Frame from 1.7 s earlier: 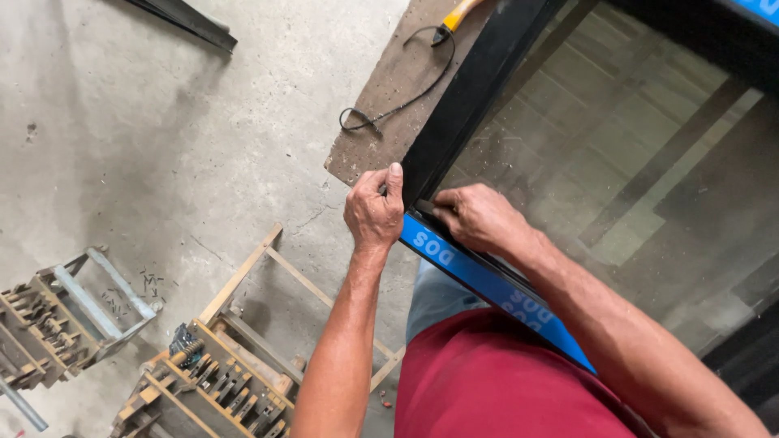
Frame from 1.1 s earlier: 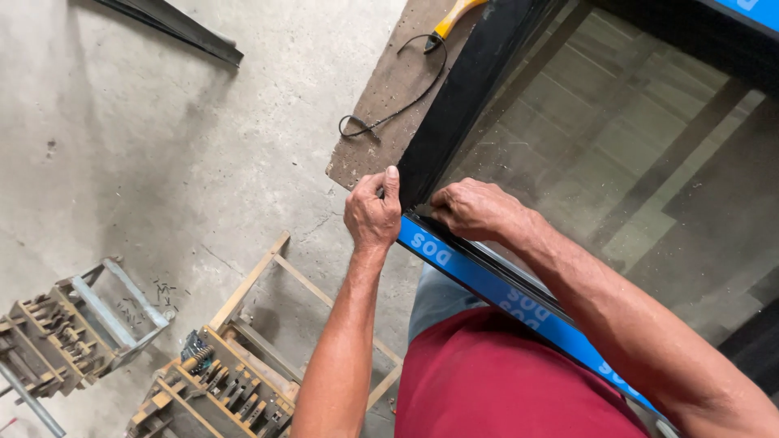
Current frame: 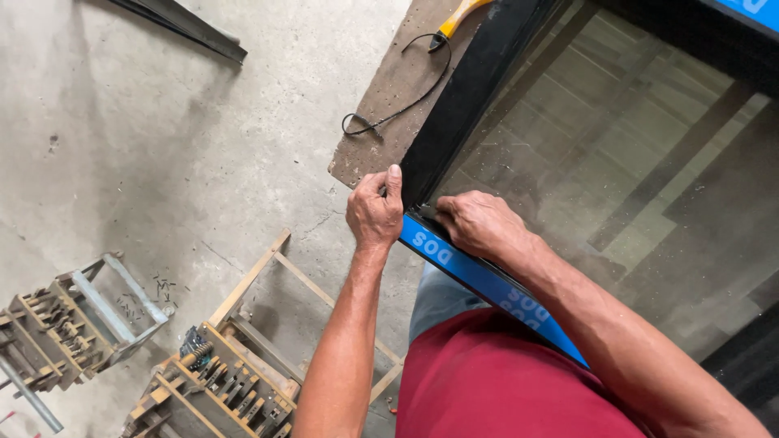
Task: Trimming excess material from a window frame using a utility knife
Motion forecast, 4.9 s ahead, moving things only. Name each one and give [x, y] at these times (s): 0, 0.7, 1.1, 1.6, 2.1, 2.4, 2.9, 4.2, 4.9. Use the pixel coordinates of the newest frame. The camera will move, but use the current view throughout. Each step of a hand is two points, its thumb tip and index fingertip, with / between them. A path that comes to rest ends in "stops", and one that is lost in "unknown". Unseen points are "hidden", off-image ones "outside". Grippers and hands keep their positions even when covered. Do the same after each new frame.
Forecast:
yellow utility knife: [428, 212] [495, 239] [590, 295] [599, 341] [585, 321] [614, 273] outside outside [676, 117]
short black rubber strip offcut: [382, 191] [376, 190] [317, 106] [389, 156] hidden hidden hidden hidden hidden
left hand: [393, 166]/[398, 178] [388, 168]/[389, 169] [317, 113]/[321, 97] [373, 115]/[375, 106] [460, 85]/[441, 51] [508, 60]/[483, 3] [521, 44]/outside [540, 16]/outside [536, 5]/outside
right hand: [439, 215]/[443, 223] [456, 205]/[465, 226] [576, 250]/[561, 244] [605, 303]/[592, 285] [600, 295]/[605, 268] [640, 234]/[654, 213] outside outside [757, 96]/[732, 96]

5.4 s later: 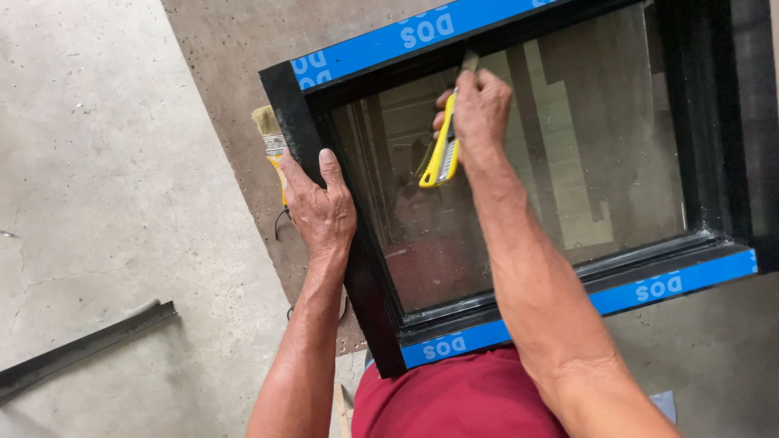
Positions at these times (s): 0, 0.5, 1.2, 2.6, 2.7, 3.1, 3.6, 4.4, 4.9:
yellow utility knife: [446, 131] [405, 142] [358, 168] [383, 131] [385, 129] [405, 115] [480, 94] [629, 56] [631, 39]
left hand: [323, 153]/[286, 146] [306, 156]/[282, 137] [305, 157]/[283, 137] [305, 156]/[283, 136] [306, 158]/[285, 139] [318, 157]/[285, 141] [316, 157]/[284, 139] [318, 159]/[281, 147] [428, 107]/[390, 80]
right hand: [467, 74]/[455, 88] [418, 89]/[406, 103] [359, 114]/[352, 130] [336, 122]/[352, 125] [335, 122]/[356, 125] [351, 111]/[371, 113] [426, 86]/[445, 91] [573, 39]/[589, 53] [619, 31]/[633, 59]

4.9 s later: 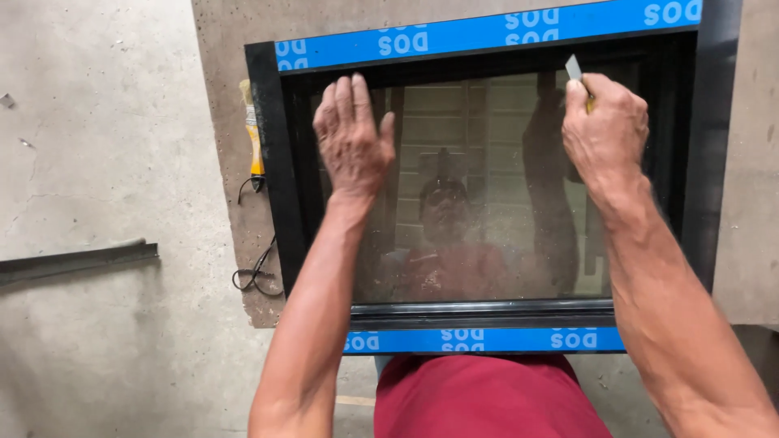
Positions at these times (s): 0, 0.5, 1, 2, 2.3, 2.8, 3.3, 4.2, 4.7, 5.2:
yellow utility knife: [587, 95] [537, 141] [542, 123] [624, 111] [639, 110] [607, 120] [594, 108] [471, 125] [365, 138] [319, 151]
left hand: [391, 114]/[356, 79] [389, 103]/[363, 79] [391, 116]/[361, 80] [387, 117]/[362, 80] [387, 116]/[363, 80] [388, 116]/[364, 79] [387, 115]/[361, 78] [311, 84]/[274, 55] [269, 79]/[235, 54] [271, 81]/[236, 55]
right hand: [578, 85]/[585, 114] [519, 134]/[521, 124] [504, 105]/[514, 106] [586, 81]/[597, 98] [630, 75]/[630, 98] [658, 78]/[633, 77] [634, 74]/[618, 72] [500, 90]/[488, 92] [392, 100]/[372, 108] [331, 102]/[319, 115]

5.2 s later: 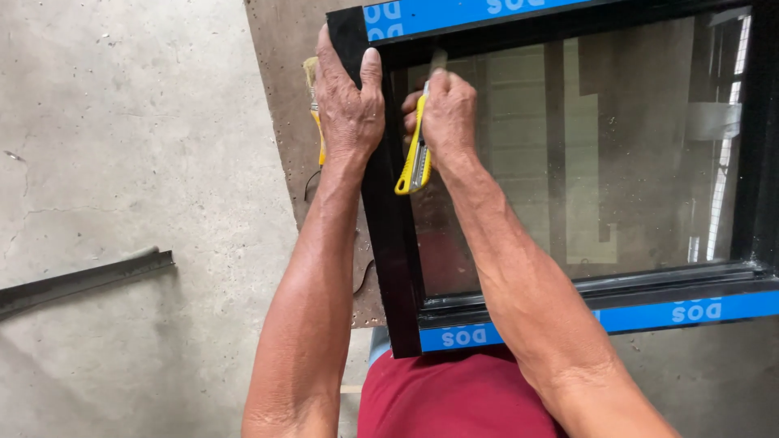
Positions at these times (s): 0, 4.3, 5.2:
yellow utility knife: [420, 131] outside outside
left hand: [369, 53]/[324, 26] [391, 130]/[356, 140] [397, 134]/[358, 141]
right hand: [437, 73]/[420, 90] outside unknown

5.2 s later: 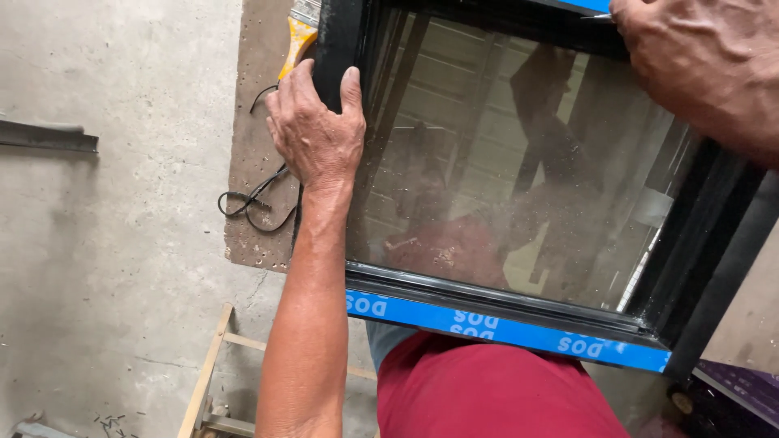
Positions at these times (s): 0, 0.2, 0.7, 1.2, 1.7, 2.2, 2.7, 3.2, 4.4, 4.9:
yellow utility knife: [627, 14] [624, 22] [723, 46] outside outside outside outside [766, 157] [675, 158] [579, 125]
left hand: [351, 70]/[310, 63] [352, 70]/[311, 65] [359, 68]/[318, 62] [359, 68]/[320, 64] [356, 69]/[317, 66] [463, 95]/[431, 59] [602, 104]/[633, 42] [609, 91]/[637, 47] [667, 76]/[681, 54] [518, 68]/[525, 26]

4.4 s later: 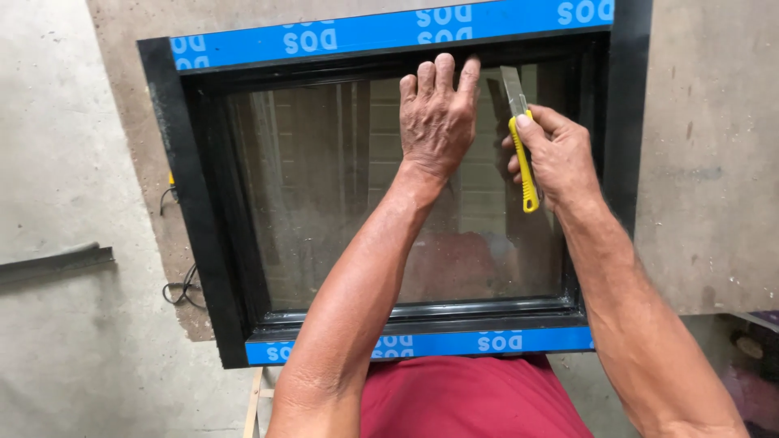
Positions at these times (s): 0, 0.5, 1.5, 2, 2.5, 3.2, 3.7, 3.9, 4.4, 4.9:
yellow utility knife: [521, 140] [411, 143] [388, 137] [388, 139] [415, 58] [469, 36] [475, 67] [474, 66] [414, 108] [413, 111]
left hand: [466, 77]/[467, 56] [351, 107]/[333, 76] [347, 108]/[333, 76] [340, 101]/[341, 71] [344, 111]/[342, 77] [339, 111]/[350, 74] [345, 106]/[351, 73] [344, 103]/[350, 74] [352, 113]/[327, 76] [348, 114]/[325, 79]
right hand: [516, 115]/[508, 114] [404, 116]/[395, 130] [381, 112]/[376, 124] [385, 115]/[377, 112] [386, 56]/[382, 59] [435, 52]/[432, 50] [443, 75]/[441, 74] [446, 73]/[439, 72] [405, 115]/[394, 86] [390, 109]/[380, 89]

